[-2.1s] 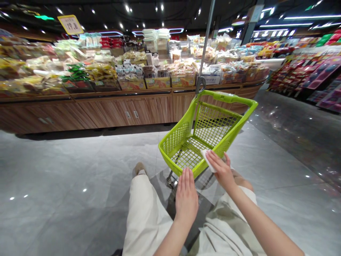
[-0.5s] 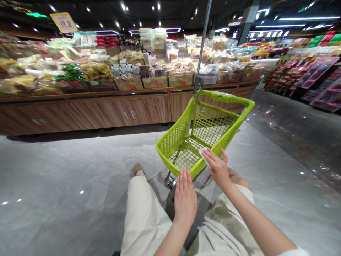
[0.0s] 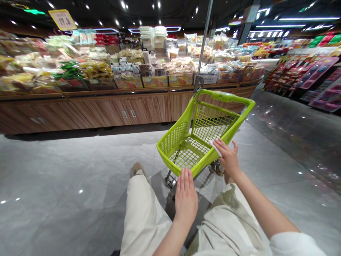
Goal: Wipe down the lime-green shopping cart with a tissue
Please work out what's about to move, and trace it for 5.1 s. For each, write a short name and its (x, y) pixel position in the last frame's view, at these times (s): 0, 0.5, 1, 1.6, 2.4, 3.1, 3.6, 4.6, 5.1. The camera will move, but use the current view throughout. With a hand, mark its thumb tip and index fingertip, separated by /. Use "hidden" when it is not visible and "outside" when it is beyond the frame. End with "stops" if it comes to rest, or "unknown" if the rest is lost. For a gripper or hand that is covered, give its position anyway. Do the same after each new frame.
white tissue: (216, 146) (212, 152) (196, 166) (195, 166) (214, 149) (204, 156) (214, 148) (200, 156) (201, 162)
lime-green shopping cart: (200, 135) (202, 135) (201, 136) (201, 135) (201, 136) (201, 136) (201, 136) (195, 142) (189, 147)
left hand: (192, 188)/(190, 170) (192, 188)/(190, 170) (191, 188)/(190, 170) (192, 188)/(190, 171) (192, 189)/(190, 171) (192, 189)/(190, 171) (192, 188)/(189, 171) (170, 185)/(168, 177) (201, 180)/(198, 161)
right hand: (222, 155)/(212, 142) (219, 159)/(206, 148) (208, 171)/(195, 163) (208, 172)/(194, 162) (221, 157)/(210, 145) (214, 168)/(201, 154) (220, 158)/(209, 146) (209, 166)/(198, 151) (207, 168)/(198, 159)

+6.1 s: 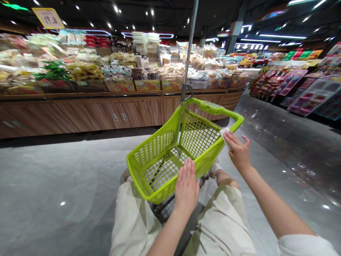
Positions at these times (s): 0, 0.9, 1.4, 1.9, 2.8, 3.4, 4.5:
white tissue: (224, 134) (195, 155) (202, 149) (219, 138) (195, 157) (213, 144) (209, 151)
right hand: (233, 149)/(222, 135) (211, 167)/(195, 157) (213, 162)/(200, 150) (226, 153)/(215, 139) (207, 172)/(192, 158) (222, 154)/(211, 143) (220, 156)/(207, 146)

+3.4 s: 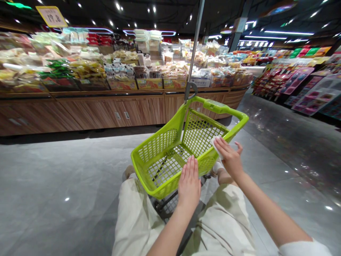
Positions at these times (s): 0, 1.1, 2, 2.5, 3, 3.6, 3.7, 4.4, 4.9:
white tissue: (215, 143) (212, 150) (226, 138) (215, 145) (197, 156) (203, 153) (197, 155) (197, 155) (223, 141)
right hand: (224, 152)/(213, 141) (222, 155)/(210, 145) (233, 148)/(222, 134) (226, 154)/(213, 142) (209, 169)/(195, 156) (214, 162)/(202, 149) (209, 168)/(195, 155) (209, 169)/(195, 155) (229, 152)/(219, 138)

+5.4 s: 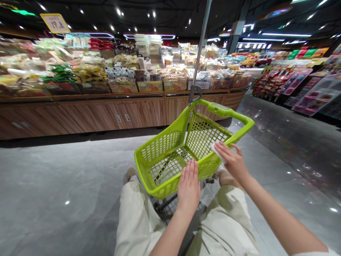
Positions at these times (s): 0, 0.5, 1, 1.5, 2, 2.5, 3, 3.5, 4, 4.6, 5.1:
white tissue: (215, 149) (195, 159) (227, 141) (203, 149) (225, 138) (193, 155) (226, 140) (204, 158) (200, 156) (198, 156) (208, 151)
left hand: (199, 182)/(196, 162) (197, 180)/(195, 161) (198, 179)/(195, 160) (196, 175)/(193, 157) (194, 175)/(192, 157) (193, 174)/(191, 156) (200, 178)/(196, 160) (201, 179)/(199, 161) (199, 179)/(198, 160) stops
right hand: (227, 157)/(214, 146) (207, 171)/(194, 159) (231, 149)/(225, 137) (212, 159)/(201, 146) (230, 144)/(222, 135) (200, 163)/(190, 155) (232, 146)/(224, 136) (217, 164)/(204, 155) (213, 168)/(200, 155) (214, 168)/(199, 155) (219, 163)/(206, 149)

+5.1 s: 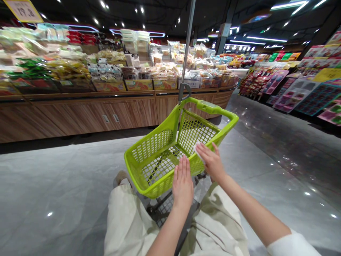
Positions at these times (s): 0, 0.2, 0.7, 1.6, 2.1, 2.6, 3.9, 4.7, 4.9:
white tissue: (197, 149) (194, 154) (188, 157) (219, 136) (217, 138) (206, 145) (206, 143) (196, 151) (219, 136)
left hand: (188, 177)/(188, 159) (187, 178)/(187, 159) (187, 178)/(188, 160) (188, 178)/(187, 160) (188, 178)/(187, 161) (188, 180)/(187, 161) (189, 178)/(187, 160) (192, 177)/(187, 160) (197, 176)/(189, 160)
right hand: (208, 160)/(195, 147) (210, 161)/(193, 151) (202, 168)/(187, 156) (225, 149)/(215, 135) (225, 152)/(213, 139) (219, 157)/(205, 145) (214, 158)/(203, 144) (213, 162)/(197, 151) (229, 147)/(218, 135)

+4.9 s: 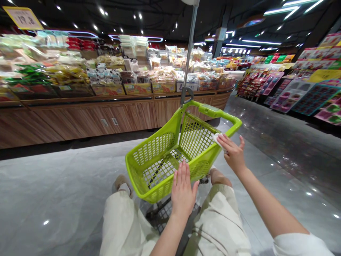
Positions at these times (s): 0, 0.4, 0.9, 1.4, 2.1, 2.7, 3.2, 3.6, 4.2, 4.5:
white tissue: (217, 139) (215, 135) (203, 142) (209, 138) (211, 136) (208, 138) (216, 133) (197, 148) (203, 143) (202, 145)
right hand: (227, 150)/(216, 138) (222, 146)/(213, 134) (209, 154)/(199, 142) (219, 151)/(207, 140) (218, 149)/(207, 137) (214, 154)/(204, 141) (220, 148)/(212, 134) (211, 158)/(198, 147) (217, 153)/(203, 144) (211, 159)/(199, 146)

